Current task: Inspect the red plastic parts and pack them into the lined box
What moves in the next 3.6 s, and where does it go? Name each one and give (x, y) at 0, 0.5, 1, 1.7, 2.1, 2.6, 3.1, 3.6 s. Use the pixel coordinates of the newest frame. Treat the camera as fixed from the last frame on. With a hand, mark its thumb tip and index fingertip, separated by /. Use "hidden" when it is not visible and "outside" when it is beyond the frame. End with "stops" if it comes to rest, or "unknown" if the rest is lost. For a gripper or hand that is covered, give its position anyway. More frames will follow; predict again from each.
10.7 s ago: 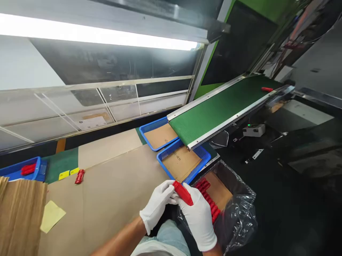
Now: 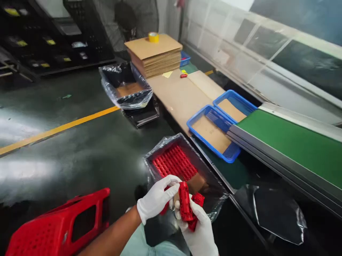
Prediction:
red plastic part: (165, 208) (87, 172) (113, 120) (136, 81) (161, 74) (171, 81) (170, 80) (168, 78)
red plastic part: (185, 201) (108, 166) (127, 122) (146, 87) (166, 82) (179, 85) (177, 86) (174, 83)
red plastic part: (196, 209) (116, 170) (132, 126) (151, 91) (171, 88) (187, 89) (184, 91) (181, 89)
left hand: (181, 185)/(182, 185) (109, 149)/(111, 160) (129, 113)/(125, 120) (149, 80)/(144, 86) (166, 77)/(165, 81) (178, 81)/(175, 86) (177, 82)/(172, 86) (175, 81)/(169, 81)
right hand: (191, 201)/(183, 199) (111, 162)/(113, 169) (130, 122)/(125, 127) (151, 86)/(145, 91) (164, 84)/(165, 87) (181, 82)/(183, 89) (178, 85)/(180, 91) (177, 83)/(178, 89)

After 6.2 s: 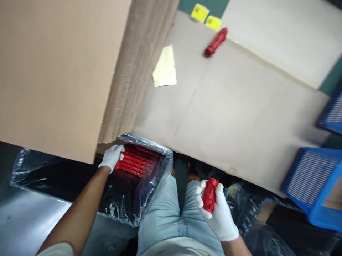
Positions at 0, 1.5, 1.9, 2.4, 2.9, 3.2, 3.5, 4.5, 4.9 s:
red plastic part: hidden (338, 233) outside (329, 224) (325, 227) (337, 236) hidden hidden hidden
red plastic part: (210, 195) outside (335, 228) (328, 222) (322, 222) (326, 224) (335, 231) (268, 208) (268, 207)
right hand: (218, 182)/(202, 186) outside/(321, 227) (325, 225)/(310, 207) (337, 235)/(303, 208) (332, 235)/(299, 208) (322, 240)/(313, 213) (329, 234)/(316, 212) (269, 206)/(265, 206) (273, 207)/(266, 206)

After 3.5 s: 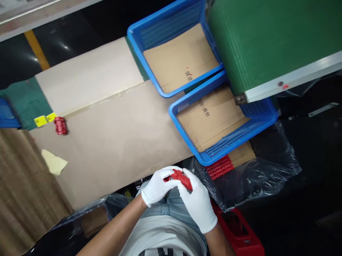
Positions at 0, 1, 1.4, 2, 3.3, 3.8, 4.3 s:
red plastic part: hidden hidden hidden (226, 182) (218, 178) (219, 179) (224, 177)
red plastic part: (182, 178) (236, 151) (235, 150) hidden hidden hidden hidden
right hand: (182, 183)/(181, 169) (234, 149)/(235, 151) (236, 148)/(235, 150) (246, 157)/(239, 156) (222, 179)/(213, 175) (224, 179)/(213, 178) (228, 181)/(228, 172)

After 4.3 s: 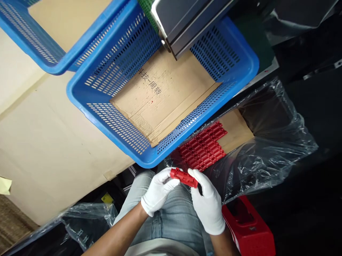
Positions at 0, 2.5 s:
left hand: (180, 179)/(181, 175) (195, 174)/(202, 168)

